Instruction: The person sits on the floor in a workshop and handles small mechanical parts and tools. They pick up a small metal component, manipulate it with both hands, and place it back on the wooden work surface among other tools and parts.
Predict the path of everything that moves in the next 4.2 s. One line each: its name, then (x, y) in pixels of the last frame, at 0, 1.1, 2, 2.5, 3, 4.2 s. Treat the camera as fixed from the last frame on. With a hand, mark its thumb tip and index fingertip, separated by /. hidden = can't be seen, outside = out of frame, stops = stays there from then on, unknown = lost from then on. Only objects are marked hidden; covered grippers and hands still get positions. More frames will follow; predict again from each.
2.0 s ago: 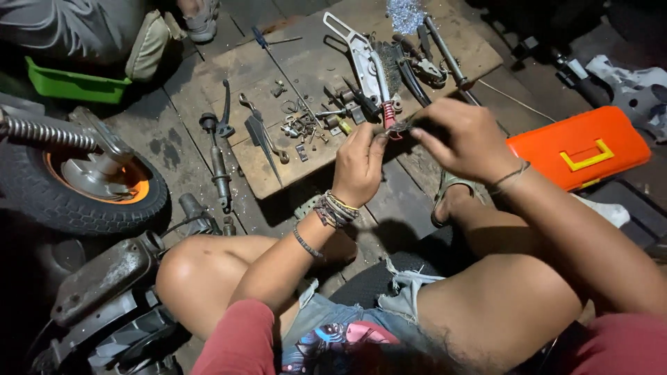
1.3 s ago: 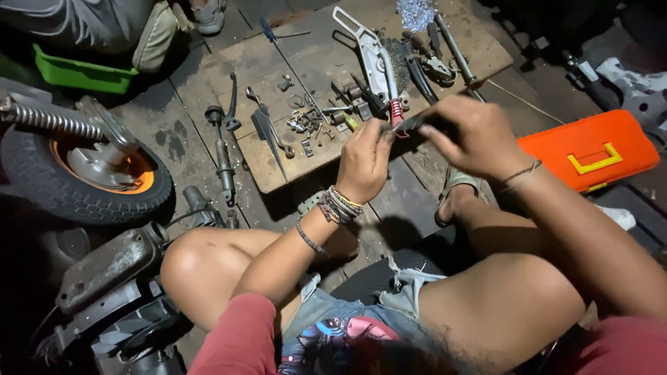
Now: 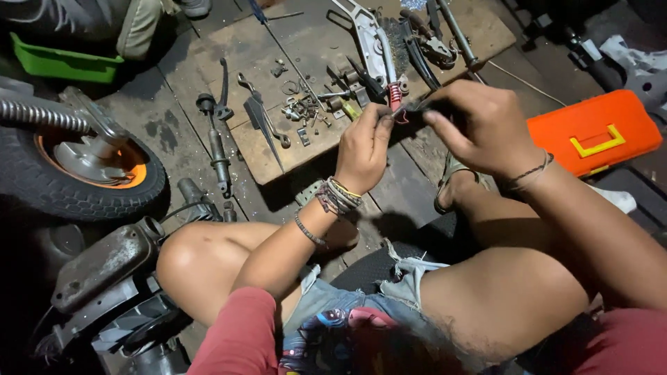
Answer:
small metal lever part: (393, 116) (392, 122) (381, 117) (399, 137) (400, 131) (387, 122)
left hand: (386, 118)/(393, 118) (385, 124)/(395, 128) (375, 118)/(388, 117) (389, 121)/(406, 137) (407, 138)/(412, 134) (380, 118)/(390, 133)
right hand: (435, 115)/(433, 104) (429, 125)/(427, 116) (441, 113)/(446, 114) (412, 137)/(425, 125) (422, 134)/(426, 132) (432, 118)/(429, 118)

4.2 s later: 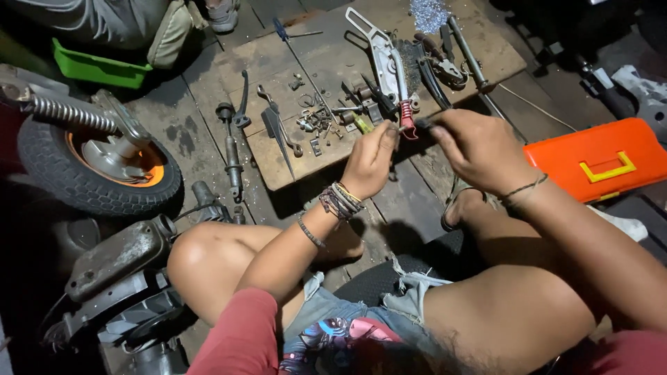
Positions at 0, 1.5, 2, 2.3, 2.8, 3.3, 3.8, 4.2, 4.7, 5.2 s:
small metal lever part: (395, 132) (392, 130) (383, 122) (394, 134) (396, 134) (399, 142) (406, 141) (407, 142) (407, 146) (412, 147)
small dark wire brush: (429, 123) (417, 130) (414, 142) (414, 137) (439, 117) (421, 140) (435, 126) (446, 123) (425, 146) (444, 119)
left hand: (388, 128)/(398, 144) (385, 127)/(395, 139) (375, 122)/(386, 130) (386, 132)/(399, 145) (386, 131)/(399, 148) (396, 136)/(406, 149) (396, 138)/(409, 155) (396, 137)/(407, 154) (397, 138)/(408, 156) (402, 143)/(410, 161)
right hand: (439, 130)/(436, 130) (426, 140)/(421, 127) (433, 149)/(423, 135) (428, 139)/(417, 128) (450, 127)/(445, 113) (437, 144)/(430, 136) (449, 134)/(444, 123) (459, 132)/(457, 121) (440, 150)/(433, 139) (456, 129)/(452, 114)

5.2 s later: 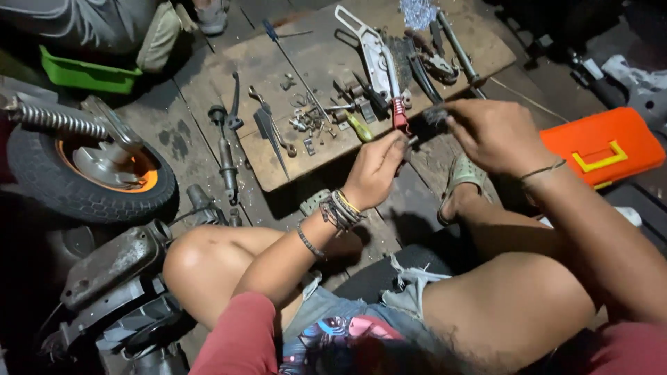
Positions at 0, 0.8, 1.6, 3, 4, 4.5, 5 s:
small metal lever part: (409, 143) (402, 140) (401, 139) (390, 150) (390, 162) (381, 154) (384, 163)
small dark wire brush: (440, 115) (424, 132) (433, 116) (403, 144) (403, 149) (415, 144) (398, 155)
left hand: (398, 139)/(407, 157) (392, 136)/(404, 151) (390, 134)/(399, 156) (385, 134)/(394, 156) (380, 146)/(381, 174) (371, 145)/(371, 168) (372, 150)/(374, 172)
right hand: (452, 124)/(448, 110) (441, 134)/(430, 122) (442, 121)/(441, 109) (411, 152)/(406, 148) (412, 156)/(408, 152) (425, 148)/(421, 145) (402, 160)/(399, 154)

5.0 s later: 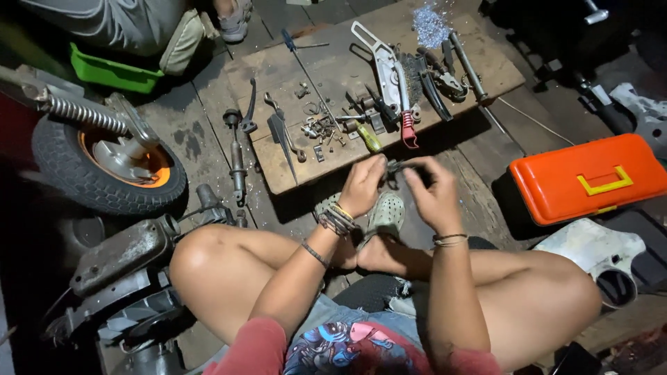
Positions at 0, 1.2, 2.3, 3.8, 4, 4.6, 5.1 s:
small dark wire brush: (403, 166) (417, 159) (419, 161) (401, 168) (405, 165) (417, 160) (402, 167)
right hand: (408, 171)/(405, 165) (426, 166)/(424, 160) (428, 166)/(423, 162) (411, 172)/(408, 167) (415, 171)/(411, 166) (423, 166)/(420, 162) (408, 171)/(405, 165)

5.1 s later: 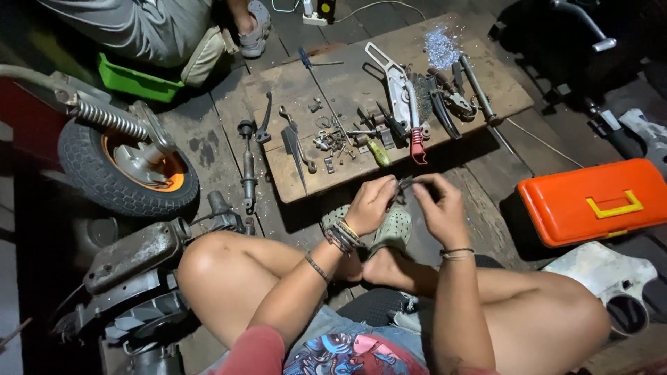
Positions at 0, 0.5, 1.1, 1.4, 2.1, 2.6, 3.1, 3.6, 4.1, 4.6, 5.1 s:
small dark wire brush: (411, 182) (426, 180) (428, 174) (424, 174) (430, 176) (406, 187) (427, 174) (409, 185) (424, 175) (408, 185) (431, 176)
right hand: (417, 186)/(414, 180) (432, 187)/(429, 183) (433, 182)/(432, 177) (433, 181)/(431, 175) (438, 182)/(435, 177) (411, 193)/(409, 186) (435, 183)/(433, 178) (415, 191)/(413, 185) (430, 182)/(428, 178) (412, 190)/(411, 184) (437, 182)/(435, 178)

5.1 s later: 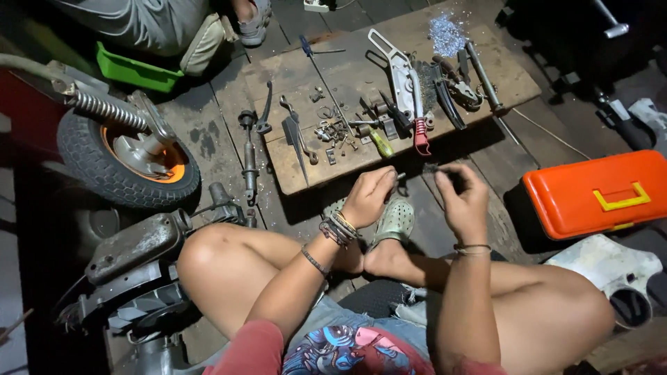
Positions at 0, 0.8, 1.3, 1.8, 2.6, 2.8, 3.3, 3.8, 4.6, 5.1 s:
small dark wire brush: (436, 169) (413, 179) (424, 171) (411, 180) (419, 170) (410, 181) (412, 174) (406, 178) (417, 171) (412, 178)
right hand: (442, 175)/(440, 170) (423, 185)/(419, 179) (432, 178)/(431, 173) (419, 185)/(416, 178) (428, 178)/(427, 172) (418, 185)/(415, 178) (416, 179)/(414, 173) (411, 180)/(408, 174) (426, 179)/(424, 173) (421, 182)/(418, 177)

